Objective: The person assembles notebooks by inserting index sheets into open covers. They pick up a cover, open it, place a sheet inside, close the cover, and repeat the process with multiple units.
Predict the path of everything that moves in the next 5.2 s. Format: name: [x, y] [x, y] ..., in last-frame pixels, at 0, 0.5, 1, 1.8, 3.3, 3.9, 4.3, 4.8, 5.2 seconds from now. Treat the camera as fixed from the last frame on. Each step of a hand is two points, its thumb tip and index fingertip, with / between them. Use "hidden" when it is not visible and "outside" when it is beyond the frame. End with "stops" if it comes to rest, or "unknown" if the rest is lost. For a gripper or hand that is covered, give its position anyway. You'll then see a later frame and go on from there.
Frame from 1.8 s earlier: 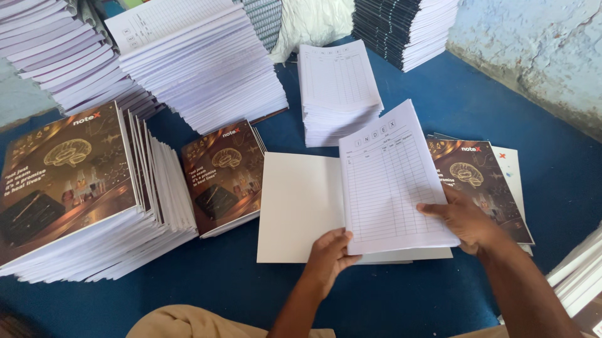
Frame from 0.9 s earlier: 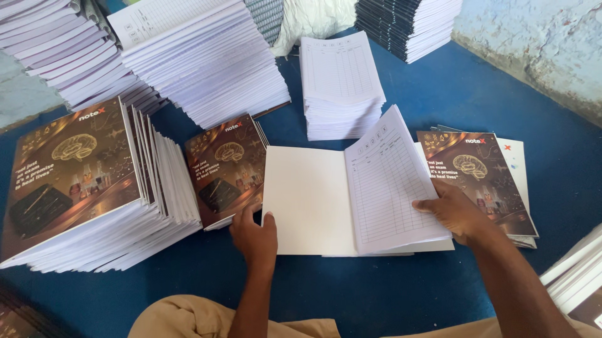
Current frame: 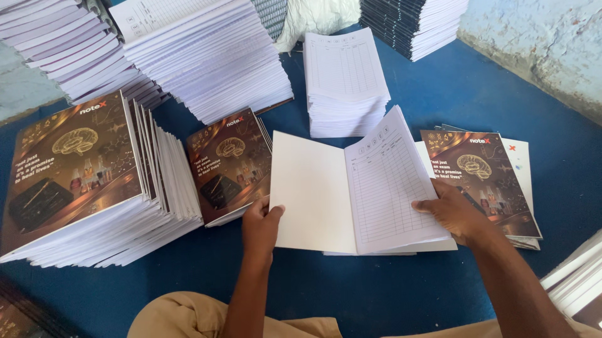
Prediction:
brown noteX notebook cover: [340, 197] [336, 192] [382, 195] [391, 179] [397, 191] [392, 188] [385, 191] [382, 192] [381, 194]
white index sheet bundle: [392, 186] [393, 187] [388, 186] hidden hidden [395, 241] [387, 240] [386, 244] [389, 246]
left hand: [282, 206]/[279, 196] [298, 196]/[319, 199] [324, 211]/[344, 215] [360, 232]/[362, 222] [376, 241]/[371, 226] [350, 218]/[351, 218] [340, 207]/[345, 212] [353, 212]/[352, 210] [353, 217]/[351, 212]
right hand: [415, 204]/[414, 193] [413, 204]/[414, 192] [408, 204]/[408, 193] [425, 188]/[413, 198] [427, 206]/[430, 212] [422, 200]/[424, 201] [417, 201]/[421, 206] [409, 204]/[414, 208] [412, 211]/[416, 215]

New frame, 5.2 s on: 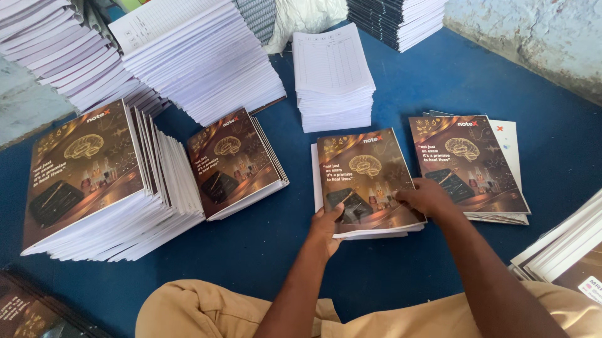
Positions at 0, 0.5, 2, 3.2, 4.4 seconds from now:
brown noteX notebook cover: [369, 182] [365, 179] [345, 185] [232, 156] [228, 156]
white index sheet bundle: [378, 232] [378, 236] [354, 241] hidden hidden
left hand: [342, 205]/[342, 202] [336, 209]/[338, 203] [343, 225]/[348, 223] [242, 186]/[245, 185] [234, 181]/[239, 191]
right hand: [399, 197]/[404, 201] [392, 183]/[393, 189] [374, 191]/[373, 190] [362, 195]/[370, 197] [359, 198]/[368, 201]

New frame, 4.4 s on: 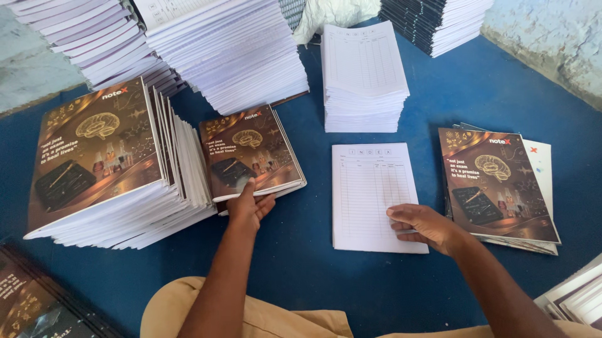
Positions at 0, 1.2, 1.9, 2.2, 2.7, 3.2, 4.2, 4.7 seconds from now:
left hand: [253, 179]/[256, 189] [254, 189]/[271, 210] [331, 210]/[332, 206] [338, 218]/[335, 210] [343, 237]/[338, 213] [342, 236]/[340, 216] [343, 233]/[347, 227] [342, 233]/[346, 227]
right hand: [387, 210]/[392, 212] [386, 212]/[390, 214] [385, 215]/[390, 214] [384, 218]/[390, 214] [379, 237]/[386, 212] [381, 243]/[383, 210] [386, 243]/[384, 211] [387, 243]/[386, 211]

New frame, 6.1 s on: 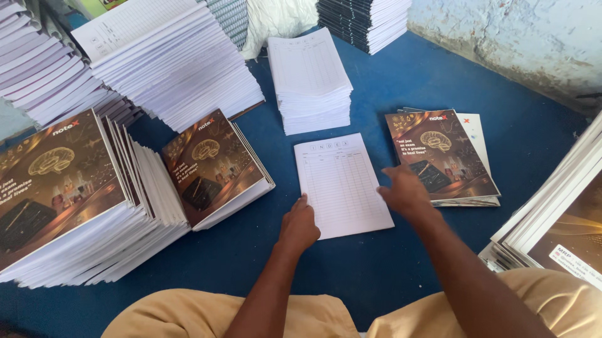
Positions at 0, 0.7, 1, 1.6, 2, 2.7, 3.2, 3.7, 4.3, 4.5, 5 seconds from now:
brown noteX notebook cover: [440, 155] [439, 153] [431, 157] [397, 163] [378, 172] [374, 175] [372, 175] [373, 174] [370, 165] [365, 165] [343, 169]
left hand: [308, 227]/[309, 219] [310, 217]/[308, 206] [313, 218]/[309, 211] [320, 214]/[314, 205] [337, 199]/[347, 205] [344, 216]/[331, 200] [343, 215]/[334, 193] [342, 217]/[330, 198] [357, 219]/[340, 203] [364, 221]/[344, 205] [354, 196]/[354, 194]
right hand: [378, 189]/[385, 168] [398, 194]/[421, 182] [397, 193]/[405, 189] [363, 197]/[375, 197] [343, 207]/[361, 208] [366, 201]/[372, 195] [398, 190]/[413, 195] [405, 182]/[414, 178] [404, 169]/[409, 160] [392, 167]/[391, 159] [357, 173]/[356, 178]

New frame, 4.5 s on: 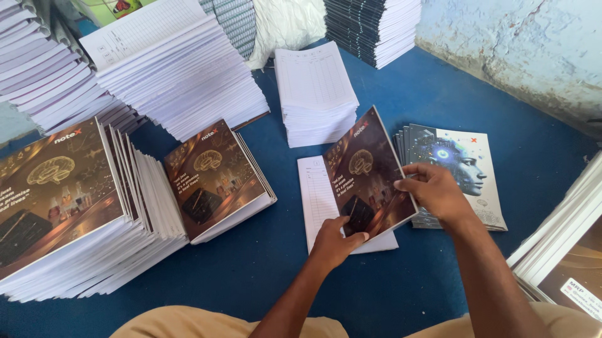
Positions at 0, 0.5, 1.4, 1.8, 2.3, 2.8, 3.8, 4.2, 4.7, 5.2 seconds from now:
brown noteX notebook cover: [370, 178] [348, 183] [342, 185] [345, 183] [337, 190] [341, 199] [342, 214] [342, 216] [342, 215] [340, 209]
left hand: [367, 236]/[347, 218] [358, 213]/[358, 209] [348, 213]/[337, 207] [325, 210]/[309, 201] [294, 213]/[282, 202] [276, 220]/[271, 209] [275, 249]/[257, 227] [279, 257]/[257, 234] stops
right hand: [399, 183]/[397, 175] [363, 189]/[361, 194] [354, 197]/[354, 205] [370, 192]/[369, 202] [388, 190]/[394, 202] [412, 206]/[411, 210] [429, 222]/[440, 225] [423, 228]/[437, 229] [421, 235]/[435, 221] [385, 237]/[383, 214]

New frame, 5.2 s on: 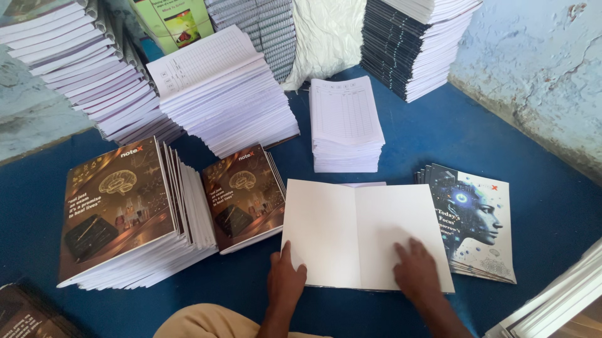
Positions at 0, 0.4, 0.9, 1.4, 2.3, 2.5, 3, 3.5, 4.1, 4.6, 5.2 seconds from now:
white index sheet bundle: [345, 111] [345, 111] [345, 111] [345, 111] [344, 111] [343, 111] [345, 111] [346, 126] [348, 134] [348, 152] [364, 195]
left hand: [303, 268]/[284, 243] [302, 268]/[284, 242] [299, 259]/[282, 241] [306, 192]/[304, 191] [314, 134]/[309, 142] [313, 136]/[310, 136] [321, 136]/[312, 137] [323, 160]/[316, 162] [335, 166]/[333, 165] [335, 194]/[334, 187] [344, 238]/[343, 232]
right hand: [398, 265]/[398, 242] [357, 275]/[379, 247] [351, 278]/[378, 247] [350, 277]/[377, 247] [347, 281]/[377, 253] [347, 282]/[377, 253] [347, 280]/[377, 252] [348, 278]/[377, 250] [348, 279]/[377, 250] [348, 279]/[376, 249] [380, 269]/[388, 250]

